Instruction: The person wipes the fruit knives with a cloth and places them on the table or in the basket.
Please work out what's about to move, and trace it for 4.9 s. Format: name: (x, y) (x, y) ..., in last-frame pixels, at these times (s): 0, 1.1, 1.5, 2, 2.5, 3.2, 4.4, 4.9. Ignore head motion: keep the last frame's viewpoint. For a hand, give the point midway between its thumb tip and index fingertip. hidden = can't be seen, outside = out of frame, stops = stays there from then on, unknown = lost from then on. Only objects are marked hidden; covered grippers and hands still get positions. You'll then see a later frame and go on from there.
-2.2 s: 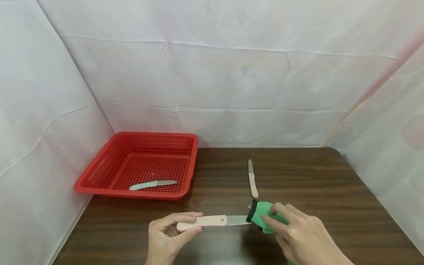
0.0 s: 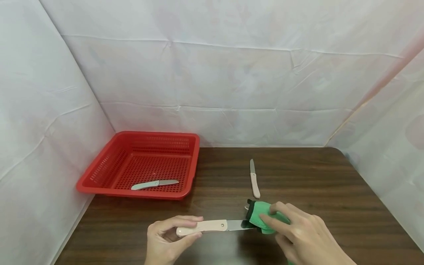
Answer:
green cloth with black trim: (265, 216) (250, 216) (259, 217) (265, 214) (254, 209) (255, 213) (272, 211) (274, 208)
left hand: (196, 234) (208, 229) (193, 233) (195, 234) (206, 231) (203, 228) (193, 216) (198, 224)
right hand: (271, 226) (256, 228) (266, 229) (272, 225) (261, 221) (262, 226) (280, 222) (282, 218)

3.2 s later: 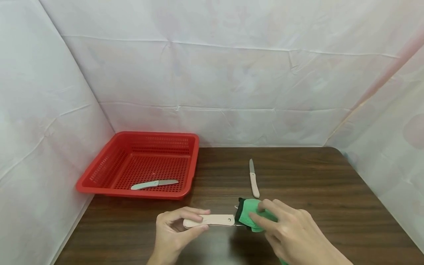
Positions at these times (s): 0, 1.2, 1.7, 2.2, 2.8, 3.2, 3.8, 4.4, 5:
green cloth with black trim: (254, 212) (271, 209) (272, 207) (257, 202) (249, 207) (263, 210) (267, 205) (248, 207) (265, 210)
left hand: (202, 227) (193, 216) (198, 223) (206, 221) (205, 221) (197, 221) (199, 221) (210, 221) (200, 223)
right hand: (261, 224) (279, 220) (281, 217) (266, 213) (255, 220) (269, 222) (275, 215) (254, 217) (270, 223)

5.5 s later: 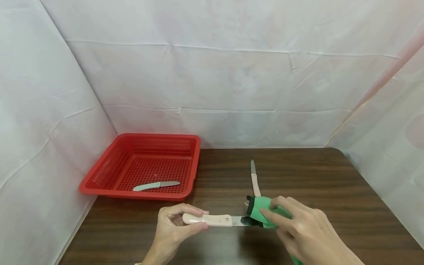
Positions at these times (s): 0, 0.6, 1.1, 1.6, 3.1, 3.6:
green cloth with black trim: (265, 209) (251, 207) (255, 211) (262, 214) (254, 210) hidden
left hand: (202, 224) (213, 221) (208, 221) (199, 224) (209, 219) unknown
right hand: (272, 219) (257, 219) (261, 223) (269, 225) (259, 221) unknown

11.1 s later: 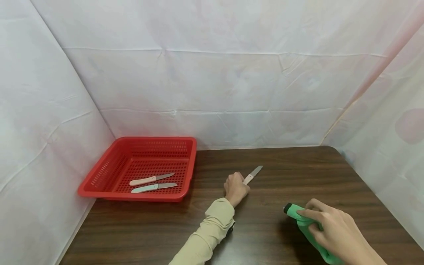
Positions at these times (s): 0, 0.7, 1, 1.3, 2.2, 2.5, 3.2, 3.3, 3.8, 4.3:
pink-handled fruit knife: (249, 177) (248, 173) (245, 171) (246, 168) (235, 184) (235, 196) (239, 206) (240, 205) (233, 207) (230, 209)
green cloth with black trim: (304, 225) (304, 225) (304, 225) (304, 225) (300, 218) (294, 210) (268, 198) (263, 199) (254, 201) (260, 203)
left hand: (245, 186) (241, 176) (236, 173) (234, 171) (218, 188) (216, 201) (220, 212) (221, 212) (218, 212) (209, 216)
right hand: (308, 221) (307, 222) (307, 221) (307, 221) (302, 209) (297, 201) (271, 199) (266, 201) (260, 210) (267, 213)

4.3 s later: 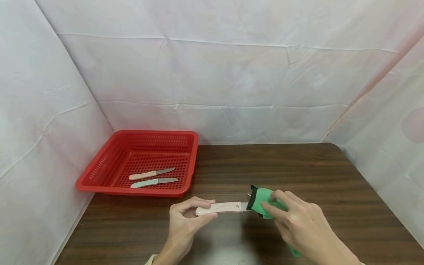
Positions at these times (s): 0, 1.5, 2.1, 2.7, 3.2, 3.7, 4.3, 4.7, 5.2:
pink-handled fruit knife: (233, 207) (232, 207) (227, 207) (227, 207) (234, 208) (231, 208) (226, 208) (225, 209) (230, 210)
green cloth with black trim: (266, 202) (255, 201) (264, 202) (266, 201) (261, 199) (254, 201) (263, 204) (265, 203) (256, 200)
left hand: (212, 213) (214, 214) (205, 215) (206, 215) (212, 213) (215, 213) (205, 214) (202, 215) (208, 216)
right hand: (273, 212) (261, 211) (272, 213) (275, 209) (268, 206) (260, 211) (271, 214) (274, 213) (262, 209)

